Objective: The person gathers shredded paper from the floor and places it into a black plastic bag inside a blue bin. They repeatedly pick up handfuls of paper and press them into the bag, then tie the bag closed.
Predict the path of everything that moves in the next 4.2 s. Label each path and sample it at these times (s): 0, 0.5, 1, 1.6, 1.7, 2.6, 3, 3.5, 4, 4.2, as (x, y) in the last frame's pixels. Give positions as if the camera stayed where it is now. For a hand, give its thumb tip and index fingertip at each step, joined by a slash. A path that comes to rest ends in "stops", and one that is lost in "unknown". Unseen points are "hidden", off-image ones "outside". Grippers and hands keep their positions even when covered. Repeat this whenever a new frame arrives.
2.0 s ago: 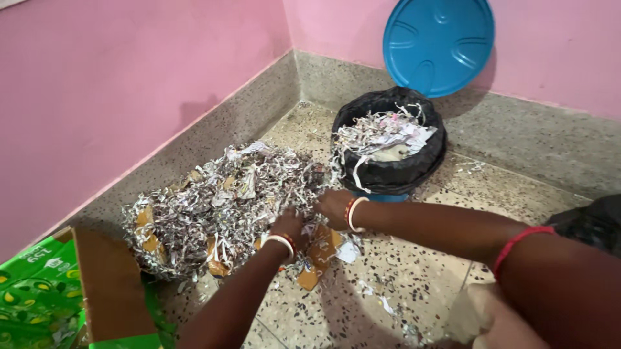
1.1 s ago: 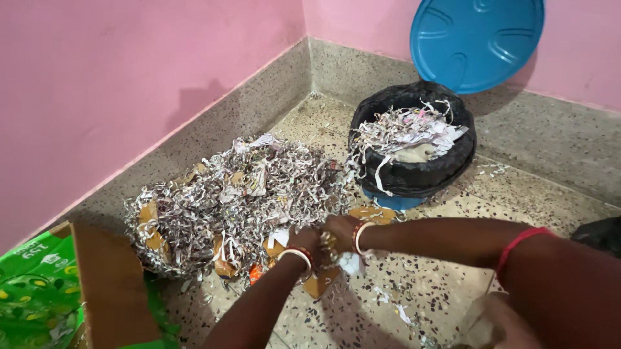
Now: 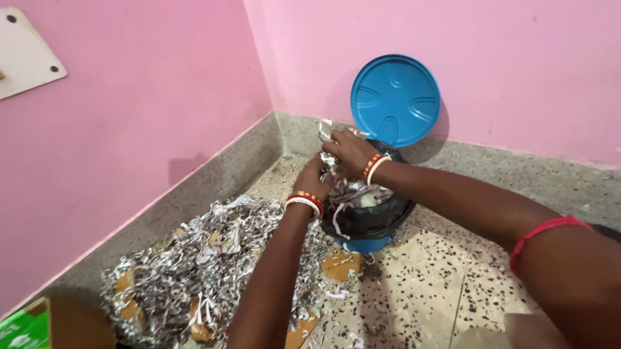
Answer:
bunch of shredded paper with cardboard scraps: (331, 163) (351, 178) (349, 184) (354, 174) (354, 174) (354, 174) (354, 174) (354, 174) (354, 174) hidden
bunch of shredded paper with a white scrap: hidden hidden hidden hidden (281, 289) (281, 289) (277, 282) (272, 241) (286, 183) (297, 154)
taped brown cardboard strip: hidden hidden hidden hidden hidden hidden hidden hidden (258, 289) (292, 265)
left hand: (332, 175)/(323, 155) (354, 191)/(347, 176) (355, 200)/(350, 194) (311, 233)/(298, 211) (299, 251)/(285, 225) (276, 307)/(263, 282) (270, 294)/(262, 280) (259, 252)/(257, 244) (273, 192)/(273, 187) (290, 166)/(284, 153)
right hand: (336, 160)/(328, 150) (355, 192)/(350, 179) (355, 204)/(350, 194) (316, 206)/(314, 200) (305, 226)/(302, 220) (289, 299)/(270, 282) (286, 284)/(277, 278) (285, 240)/(267, 233) (304, 182)/(283, 171) (315, 152)/(293, 138)

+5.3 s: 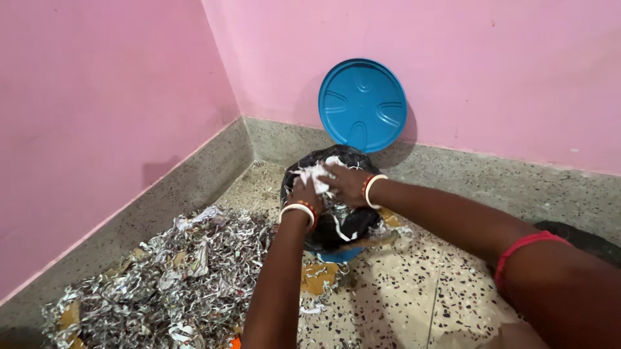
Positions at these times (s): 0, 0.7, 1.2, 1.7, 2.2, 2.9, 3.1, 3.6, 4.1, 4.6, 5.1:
bunch of shredded paper with a white scrap: (318, 179) (319, 186) (317, 181) (309, 188) (314, 183) (300, 187) stops
taped brown cardboard strip: (390, 219) (390, 219) (378, 211) (336, 176) (351, 194) (330, 203) (323, 219) (325, 228) stops
bunch of shredded paper strips: hidden hidden hidden hidden hidden hidden hidden (219, 276) (219, 276) (211, 280) (221, 222)
left hand: (323, 196)/(308, 175) (328, 206)/(319, 194) (337, 208)/(327, 179) (338, 214)/(331, 190) (337, 209)/(328, 202) (315, 204)/(309, 199) (289, 223)/(282, 210) (233, 288)/(221, 262) (225, 308)/(215, 277) (225, 291)/(213, 276) (218, 231)/(218, 220)
right hand: (335, 195)/(317, 175) (329, 198)/(315, 184) (370, 213)/(387, 205) (340, 167)/(339, 158) (339, 207)/(332, 191) (330, 185)/(330, 175) (312, 183)/(314, 178) (259, 254)/(256, 249) (245, 299)/(218, 271) (233, 283)/(219, 274) (240, 221)/(222, 216)

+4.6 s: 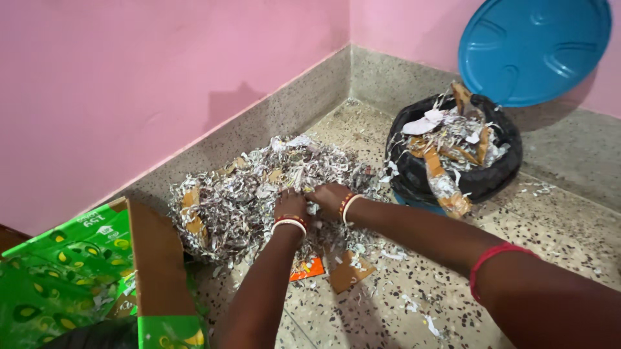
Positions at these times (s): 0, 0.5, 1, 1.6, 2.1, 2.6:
bunch of shredded paper strips: (310, 202) (343, 145) (455, 49) (451, 127) (445, 134) (456, 121)
left hand: (312, 217)/(301, 200) (324, 158)/(325, 146) (414, 71)/(416, 62) (443, 155)/(431, 133) (442, 153)/(436, 140) (434, 147)/(419, 126)
right hand: (321, 211)/(310, 200) (350, 152)/(333, 143) (450, 74)/(437, 42) (453, 151)/(442, 119) (443, 163)/(442, 155) (453, 131)/(446, 101)

